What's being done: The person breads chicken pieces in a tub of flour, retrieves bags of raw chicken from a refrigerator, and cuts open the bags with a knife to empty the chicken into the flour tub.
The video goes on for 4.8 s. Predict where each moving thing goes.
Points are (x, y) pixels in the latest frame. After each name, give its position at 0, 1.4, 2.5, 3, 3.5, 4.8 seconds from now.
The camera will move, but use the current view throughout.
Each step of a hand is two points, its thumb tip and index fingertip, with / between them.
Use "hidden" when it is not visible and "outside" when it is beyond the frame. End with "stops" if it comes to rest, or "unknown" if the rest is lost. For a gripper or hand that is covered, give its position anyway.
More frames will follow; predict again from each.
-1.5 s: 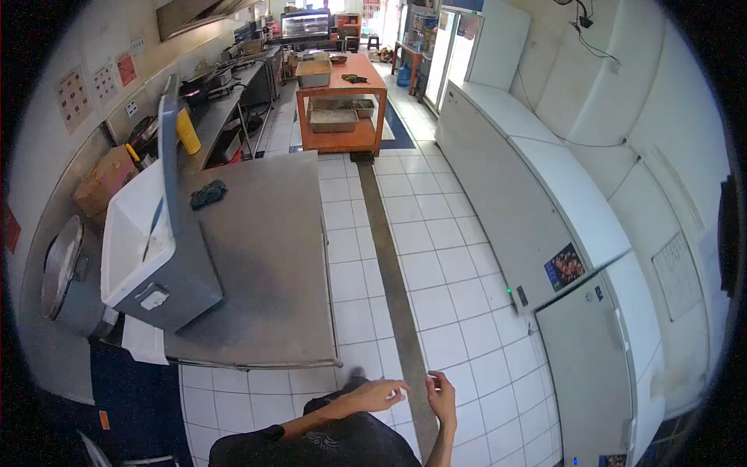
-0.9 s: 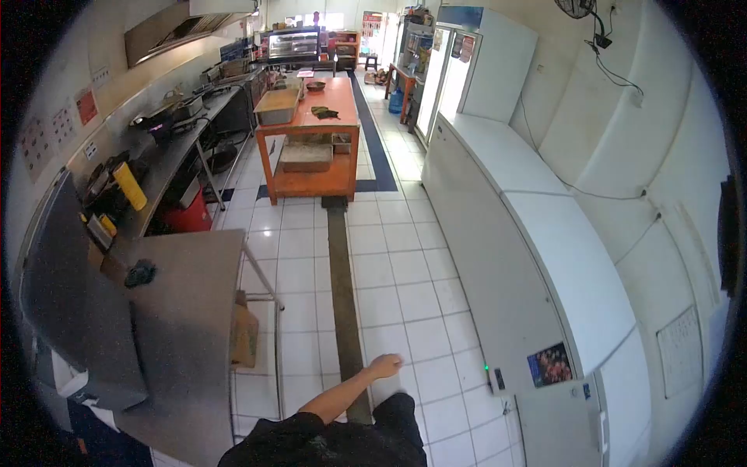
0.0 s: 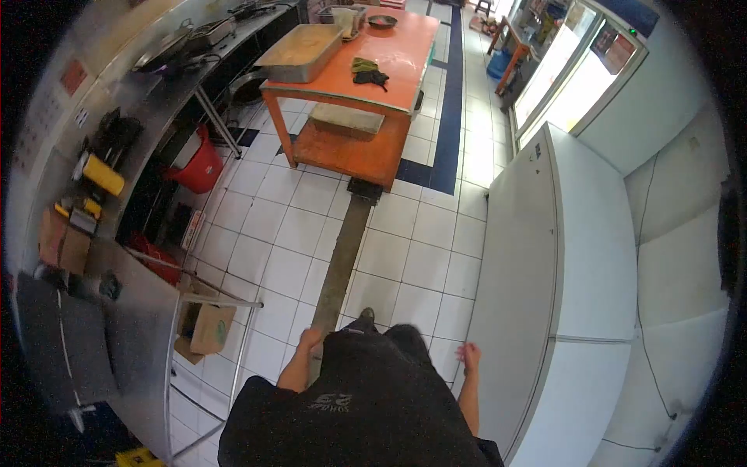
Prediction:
orange work table: (364, 68) (380, 72) (384, 69) stops
left hand: (323, 332)/(319, 334) (285, 98)/(293, 100) (284, 82)/(296, 86) (295, 193)/(292, 197) (447, 87)/(446, 90) (430, 82)/(428, 85)
right hand: (466, 343)/(462, 344) (369, 109)/(363, 107) (370, 110)/(366, 107) (418, 209)/(416, 213) (494, 174)/(489, 179) (447, 46)/(440, 53)

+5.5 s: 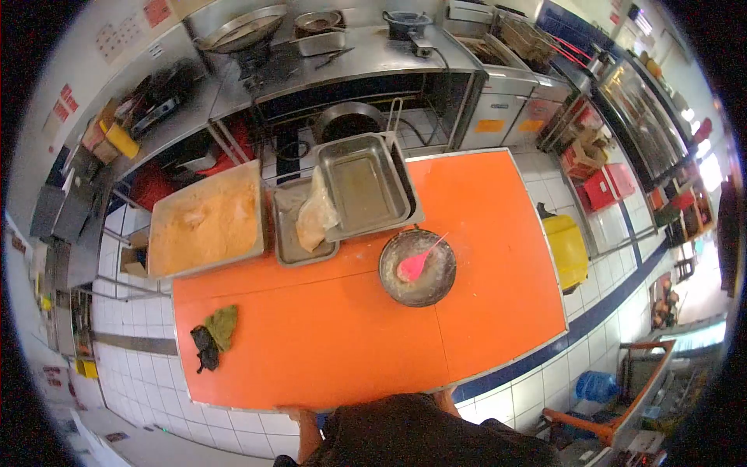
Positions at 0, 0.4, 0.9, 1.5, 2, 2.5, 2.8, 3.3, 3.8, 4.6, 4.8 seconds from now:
orange work table: (368, 292) (350, 298) (325, 294) stops
large metal tub of flour: (209, 222) (209, 222) (209, 222) (209, 222) (209, 222) (209, 222) (209, 222) (208, 230) (238, 314) (297, 385) (282, 394)
green and black cloths: (214, 336) (214, 336) (214, 336) (214, 336) (214, 336) (207, 346) (199, 361) (182, 363) (135, 333) (171, 335) (171, 335)
left hand: (280, 398)/(288, 396) (275, 403)/(288, 399) (292, 420)/(297, 419) (290, 421)/(291, 420) (283, 368)/(287, 365) (224, 336)/(214, 327) (213, 358)/(204, 352) (195, 357)/(184, 352) (143, 326)/(135, 328) (198, 362)/(201, 375) (176, 377)/(182, 392)
right hand: (460, 376)/(444, 373) (453, 373)/(441, 373) (428, 399)/(420, 396) (413, 458)/(411, 458) (432, 458)/(430, 454) (412, 453)/(412, 454) (290, 332)/(296, 337) (254, 261)/(262, 267) (283, 390)/(286, 390) (393, 405)/(391, 420) (395, 404)/(390, 416)

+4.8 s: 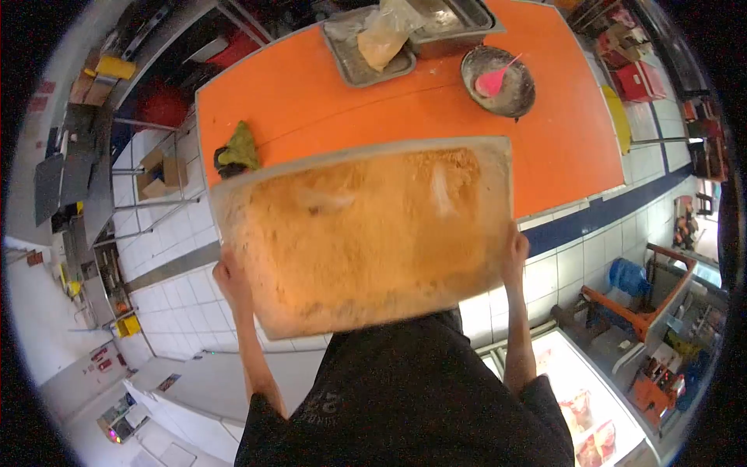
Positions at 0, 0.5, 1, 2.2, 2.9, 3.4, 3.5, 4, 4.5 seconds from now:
large metal tub of flour: (368, 237) (363, 254) (356, 251) (364, 272) (372, 258) (373, 260) (377, 259) (376, 258) (383, 254)
left hand: (228, 242)/(237, 266) (220, 274)/(231, 284) (219, 283)/(227, 302) (227, 292)/(235, 313) (239, 274)/(243, 295) (247, 275)/(236, 265) (300, 268)/(294, 250) (358, 284)/(357, 271) (426, 281)/(424, 265)
right hand: (511, 221)/(502, 241) (502, 217)/(491, 215) (503, 223)/(489, 231) (514, 234)/(500, 245) (512, 237)/(505, 258) (524, 251)/(520, 276) (522, 251)/(518, 273) stops

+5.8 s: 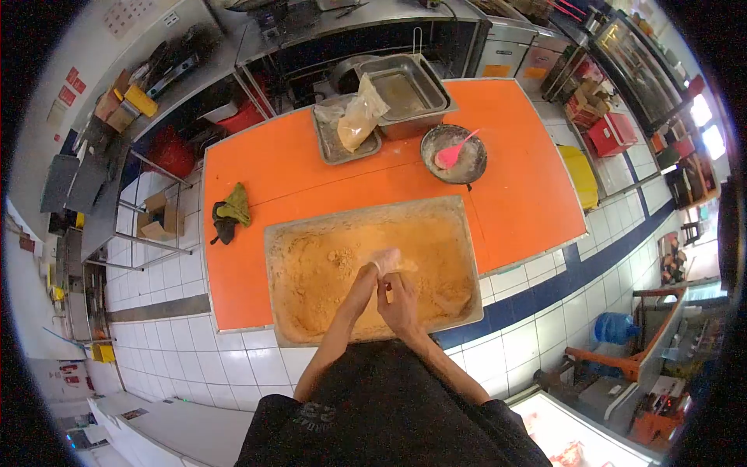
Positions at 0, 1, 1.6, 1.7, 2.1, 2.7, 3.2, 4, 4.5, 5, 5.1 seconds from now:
left hand: (378, 261)/(384, 262) (340, 256)/(345, 247) (319, 252)/(340, 241) (325, 259)/(338, 253) (362, 280)/(371, 281) (387, 270)/(392, 261) (366, 246)/(379, 242) (377, 265)/(363, 244) (384, 263)/(374, 239) (421, 276)/(424, 252) (424, 283)/(437, 261)
right hand: (382, 285)/(386, 282) (352, 299)/(354, 297) (338, 302)/(347, 286) (340, 299)/(347, 285) (370, 276)/(375, 271) (400, 261)/(407, 270) (374, 294)/(374, 289) (441, 311)/(442, 302) (460, 294)/(462, 304) stops

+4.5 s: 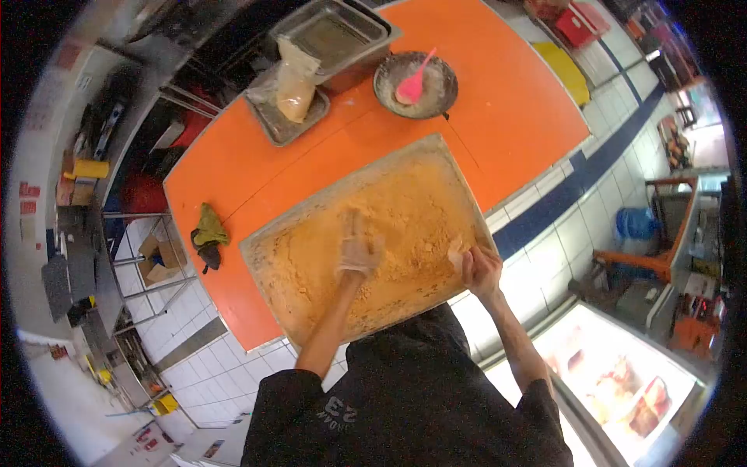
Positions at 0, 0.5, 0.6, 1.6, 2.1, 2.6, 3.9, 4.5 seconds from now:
left hand: (374, 235)/(355, 212) (420, 236)/(416, 207) (426, 242)/(434, 214) (374, 290)/(362, 277) (387, 272)/(372, 269) (367, 229)/(358, 228) (394, 212)/(376, 196) (377, 207)/(358, 197)

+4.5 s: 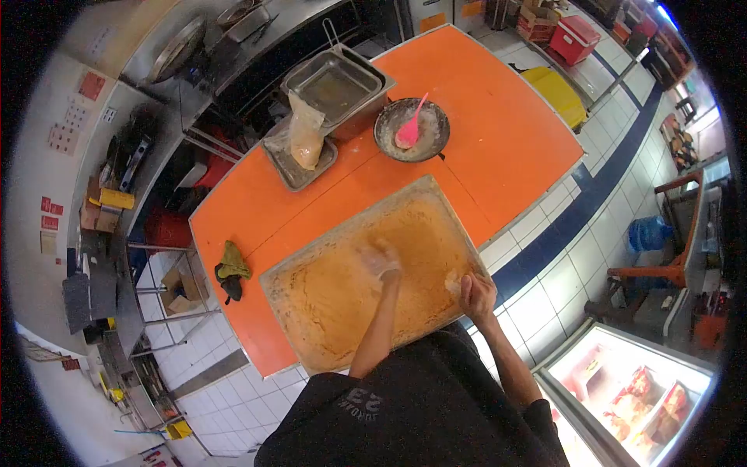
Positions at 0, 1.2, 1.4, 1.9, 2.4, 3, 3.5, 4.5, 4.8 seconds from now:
crumpled clear plastic glove: (455, 283) (456, 279) (455, 281) (455, 281) (457, 278) (458, 276) (458, 276) (450, 275) (323, 305)
left hand: (382, 244)/(364, 237) (443, 232)/(431, 215) (452, 274)/(451, 256) (393, 323)/(397, 310) (437, 304)/(437, 296) (392, 297)/(398, 285) (410, 317)/(417, 305) (309, 298)/(313, 291) (301, 279)/(306, 270)
right hand: (466, 277)/(467, 285) (468, 271)/(469, 280) (470, 273)/(468, 282) (471, 268)/(468, 279) (471, 267)/(471, 279) (467, 269)/(469, 279) (466, 270)/(467, 279) (446, 267)/(451, 273) (318, 323)/(319, 289)

